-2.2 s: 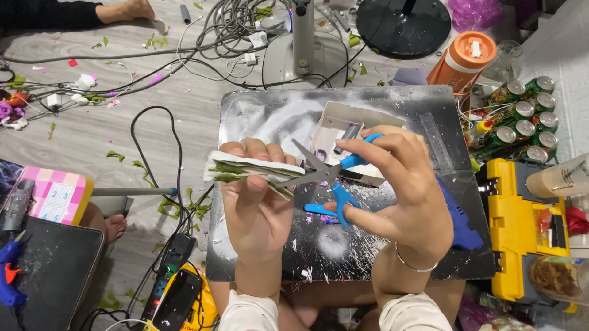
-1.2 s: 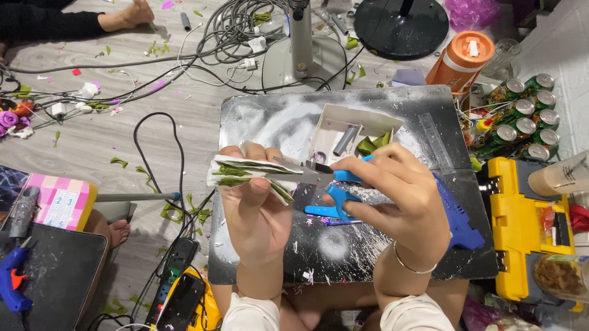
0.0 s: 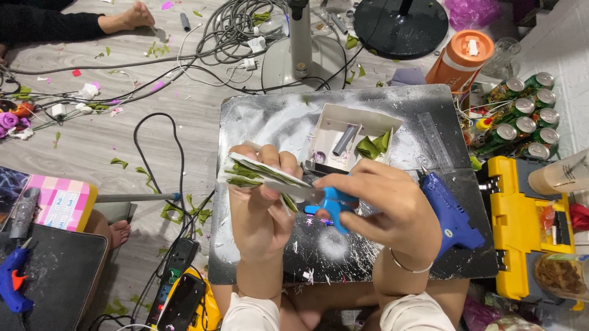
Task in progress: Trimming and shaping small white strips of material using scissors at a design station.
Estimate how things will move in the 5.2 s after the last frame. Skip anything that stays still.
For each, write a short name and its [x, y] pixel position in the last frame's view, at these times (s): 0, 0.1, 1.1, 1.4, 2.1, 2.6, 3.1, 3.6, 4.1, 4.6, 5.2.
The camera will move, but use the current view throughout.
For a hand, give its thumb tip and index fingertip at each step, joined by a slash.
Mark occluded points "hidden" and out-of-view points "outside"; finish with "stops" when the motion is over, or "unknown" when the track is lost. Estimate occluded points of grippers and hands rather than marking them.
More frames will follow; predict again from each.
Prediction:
blue-handled scissors: [320, 196] [327, 198] [333, 196] [334, 194] [333, 187] [336, 183] [343, 179] [342, 176] [337, 178] [344, 179] [342, 172]
bundle of white and green strips: [267, 176] [262, 177] [262, 193] [278, 188] [287, 176] [301, 179] [313, 175] [320, 173] [314, 172] [329, 177] [326, 172]
left hand: [275, 192]/[251, 159] [273, 192]/[248, 159] [291, 216]/[257, 179] [305, 212]/[275, 177] [315, 202]/[286, 164] [325, 204]/[298, 166] [332, 195]/[310, 164] [334, 201]/[318, 165] [330, 195]/[308, 163] [337, 203]/[323, 177] [337, 198]/[321, 165]
right hand: [337, 219]/[324, 180] [342, 226]/[328, 179] [355, 224]/[340, 185] [353, 225]/[337, 180] [351, 215]/[342, 173] [353, 213]/[340, 170] [359, 207]/[349, 171] [341, 221]/[339, 165] [335, 220]/[338, 174] [339, 224]/[344, 167] [345, 208]/[344, 160]

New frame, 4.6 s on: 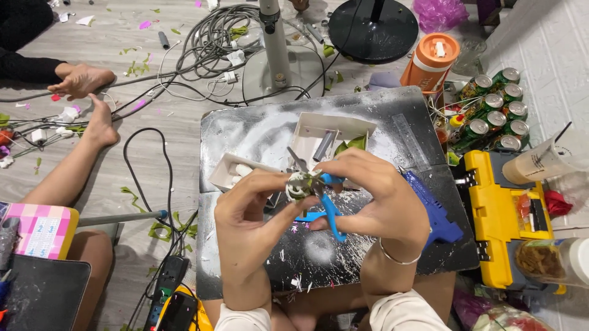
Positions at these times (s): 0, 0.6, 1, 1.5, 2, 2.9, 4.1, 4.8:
blue-handled scissors: [317, 186] [315, 179] [309, 172] [304, 182] [305, 184] [309, 182] [311, 175] [330, 170]
bundle of white and green strips: [300, 186] [298, 181] [286, 176] [277, 184] [237, 189] [236, 185] [251, 169] [244, 169]
left hand: [310, 210]/[293, 186] [311, 205]/[291, 175] [298, 192]/[281, 167] [291, 196]/[277, 172] [239, 196]/[219, 180] [232, 199]/[208, 178] [251, 175]/[232, 159] [233, 176]/[217, 158]
right hand: [316, 231]/[315, 175] [321, 214]/[315, 168] [319, 209]/[312, 166] [318, 211]/[311, 175] [327, 216]/[307, 166] [317, 204]/[310, 159] [332, 200]/[315, 163] [331, 204]/[329, 154]

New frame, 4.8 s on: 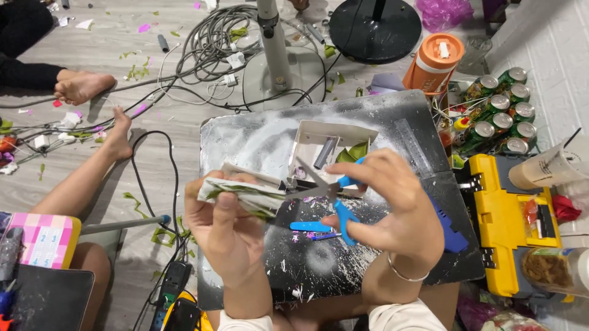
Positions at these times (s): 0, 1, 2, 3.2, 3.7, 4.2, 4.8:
bundle of white and green strips: [241, 192] [260, 187] [284, 191] [274, 184] [283, 186] [294, 187] [305, 189]
left hand: [230, 200]/[213, 182] [251, 192]/[233, 170] [278, 199]/[262, 173] [269, 188]/[260, 165] [274, 195]/[264, 170] [292, 196]/[284, 175] [304, 205]/[299, 182]
right hand: [333, 225]/[331, 174] [343, 219]/[328, 176] [353, 225]/[333, 175] stops

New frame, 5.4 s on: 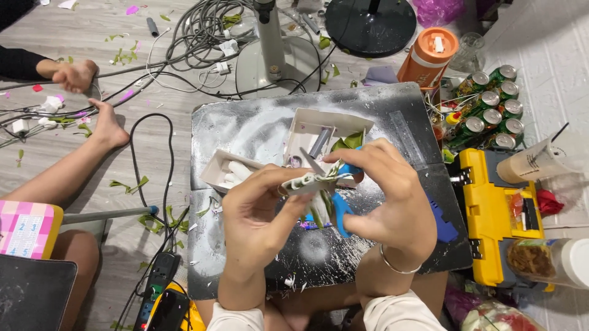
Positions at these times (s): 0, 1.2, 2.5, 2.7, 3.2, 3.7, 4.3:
blue-handled scissors: [330, 184] [387, 165] [321, 175] [325, 176] [323, 178] [319, 182] [327, 177]
bundle of white and green strips: [310, 184] [307, 176] [264, 168] [262, 169] [265, 172] [263, 169] [259, 173]
left hand: [309, 200]/[305, 174] [308, 196]/[292, 165] [267, 180]/[249, 155] [264, 180]/[249, 159] [270, 184]/[249, 164] [267, 178]/[249, 159] [267, 182]/[251, 158]
right hand: [347, 211]/[331, 160] [339, 183]/[364, 150] [318, 197]/[323, 152] [314, 198]/[324, 155] [313, 205]/[320, 157] [318, 204]/[319, 166] [314, 210]/[325, 156]

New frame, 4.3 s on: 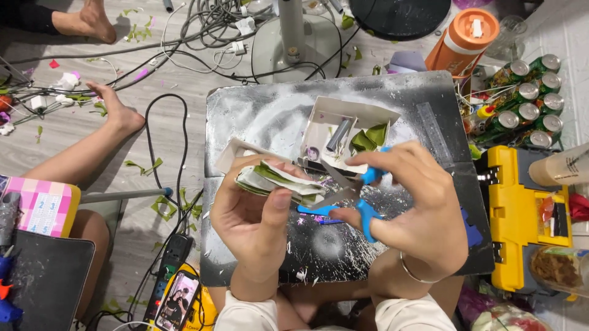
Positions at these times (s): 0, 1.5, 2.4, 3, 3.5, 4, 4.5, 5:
blue-handled scissors: [352, 188] [350, 187] [346, 171] [337, 182] [336, 186] [335, 187] [335, 181] [340, 175]
bundle of white and green strips: [280, 183] [298, 172] [302, 170] [274, 173] [275, 177] [291, 176] [298, 174] [299, 177]
left hand: [288, 193]/[272, 165] [301, 185]/[292, 155] [306, 180]/[302, 156] [278, 182]/[265, 151] [274, 187]/[265, 156] [287, 187]/[266, 150] [292, 190]/[272, 160] [298, 193]/[279, 162]
right hand: [336, 222]/[352, 165] [349, 208]/[356, 177] [338, 190]/[341, 169] [327, 207]/[340, 165] [334, 202]/[344, 174] [327, 204]/[344, 178] [348, 196]/[346, 171] [332, 192]/[340, 172]

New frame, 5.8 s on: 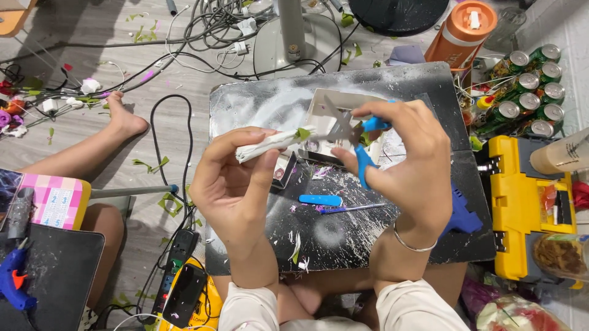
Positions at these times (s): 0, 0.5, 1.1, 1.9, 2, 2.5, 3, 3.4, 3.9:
blue-handled scissors: [352, 134] [347, 145] [342, 153] [354, 152] [360, 147] [358, 147] [360, 164] [362, 179] [352, 181]
bundle of white and green strips: [271, 143] [277, 149] [291, 152] [308, 151] [292, 151] [290, 152] [288, 169] [283, 180] [291, 180]
left hand: [276, 157]/[254, 137] [284, 162]/[266, 141] [297, 166]/[282, 143] [301, 170]/[289, 153] [291, 167]/[268, 143] [293, 169]/[265, 142] [288, 187]/[263, 159] [293, 197]/[267, 173] [295, 195]/[275, 175]
right hand: [335, 153]/[355, 113] [369, 160]/[354, 124] [343, 162]/[352, 142] [331, 177]/[353, 135] [341, 171]/[362, 125] [376, 164]/[368, 124] [381, 171]/[366, 129] [380, 193]/[371, 155] [382, 196]/[361, 163]

